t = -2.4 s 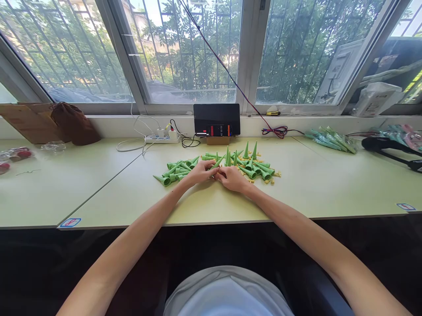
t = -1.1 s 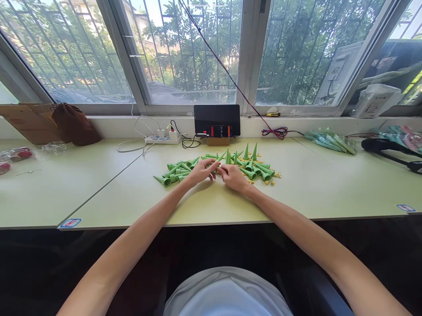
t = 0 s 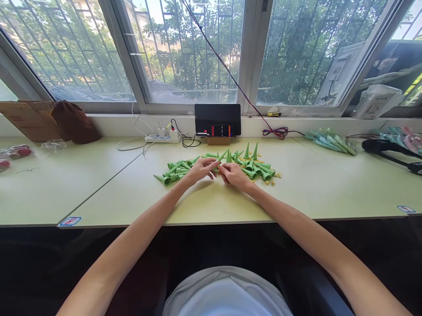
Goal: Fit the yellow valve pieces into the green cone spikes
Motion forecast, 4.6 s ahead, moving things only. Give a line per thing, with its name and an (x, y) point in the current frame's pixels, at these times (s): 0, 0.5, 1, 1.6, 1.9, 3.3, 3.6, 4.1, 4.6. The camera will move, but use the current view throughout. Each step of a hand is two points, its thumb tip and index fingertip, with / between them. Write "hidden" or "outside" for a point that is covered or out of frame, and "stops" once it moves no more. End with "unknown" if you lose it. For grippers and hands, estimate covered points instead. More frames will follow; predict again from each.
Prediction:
right hand: (218, 166)/(222, 176) (218, 168)/(222, 177) (217, 170)/(223, 178) (217, 170)/(223, 178) (217, 171)/(223, 178) (218, 173)/(222, 180) stops

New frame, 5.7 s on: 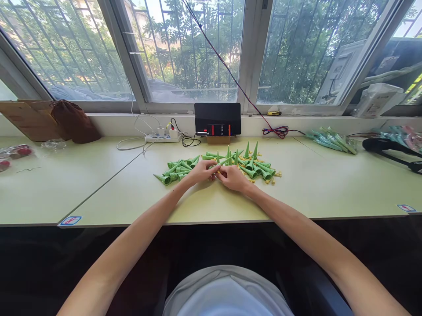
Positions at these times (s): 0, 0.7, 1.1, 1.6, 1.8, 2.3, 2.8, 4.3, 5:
green cone spike: (222, 163) (222, 162) (220, 161) (220, 161) (220, 159) (219, 156) (219, 158) stops
right hand: (218, 174)/(220, 180) (218, 174)/(221, 180) (220, 173)/(221, 178) (215, 170)/(220, 178) (215, 168)/(220, 176) (218, 160)/(225, 170) (219, 161)/(225, 169) (220, 165)/(225, 173) (221, 168)/(221, 172)

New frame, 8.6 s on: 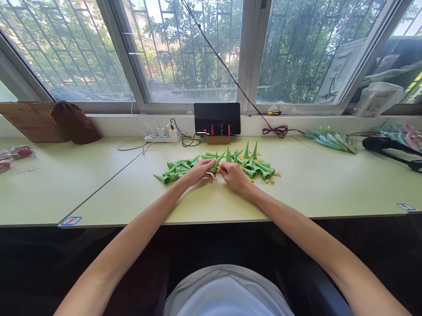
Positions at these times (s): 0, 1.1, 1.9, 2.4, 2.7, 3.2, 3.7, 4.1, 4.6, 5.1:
right hand: (220, 170)/(223, 174) (216, 165)/(221, 173) (218, 167)/(222, 175) (218, 163)/(224, 173) (219, 162)/(223, 172) (219, 167)/(218, 164) (221, 165)/(220, 163) (222, 164)/(222, 170) (218, 160)/(224, 170) (218, 164)/(220, 167)

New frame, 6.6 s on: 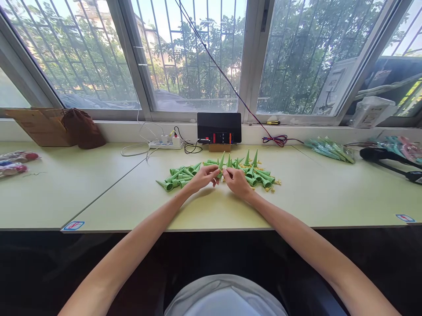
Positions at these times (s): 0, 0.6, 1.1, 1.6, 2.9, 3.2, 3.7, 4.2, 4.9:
left hand: (223, 171)/(221, 176) (213, 172)/(213, 164) (212, 178)/(214, 180) (209, 167)/(211, 169) (212, 170)/(215, 172) (212, 171)/(215, 172) (213, 170)/(216, 171) (217, 170)/(214, 178) (218, 172)/(216, 177)
right hand: (224, 170)/(229, 180) (230, 165)/(235, 174) (226, 172)/(230, 179) (225, 176)/(226, 183) (225, 180)/(226, 183) (225, 183)/(225, 184) (221, 177)/(220, 178) (219, 174)/(219, 177) (221, 173)/(221, 176)

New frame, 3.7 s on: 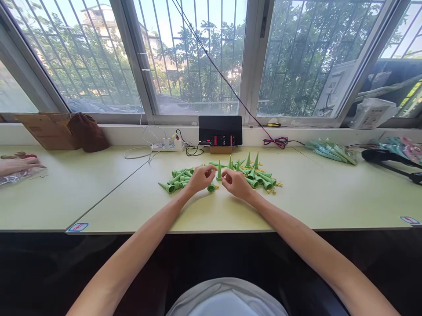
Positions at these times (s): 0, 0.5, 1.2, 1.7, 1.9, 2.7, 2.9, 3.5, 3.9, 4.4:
green cone spike: (211, 187) (211, 187) (211, 187) (211, 187) (212, 187) (214, 182) (215, 178) stops
left hand: (214, 172)/(217, 173) (219, 172)/(215, 180) (220, 174)/(218, 179) (217, 172)/(209, 180) (218, 178)/(211, 184) (217, 174)/(217, 178) (216, 171)/(217, 173) stops

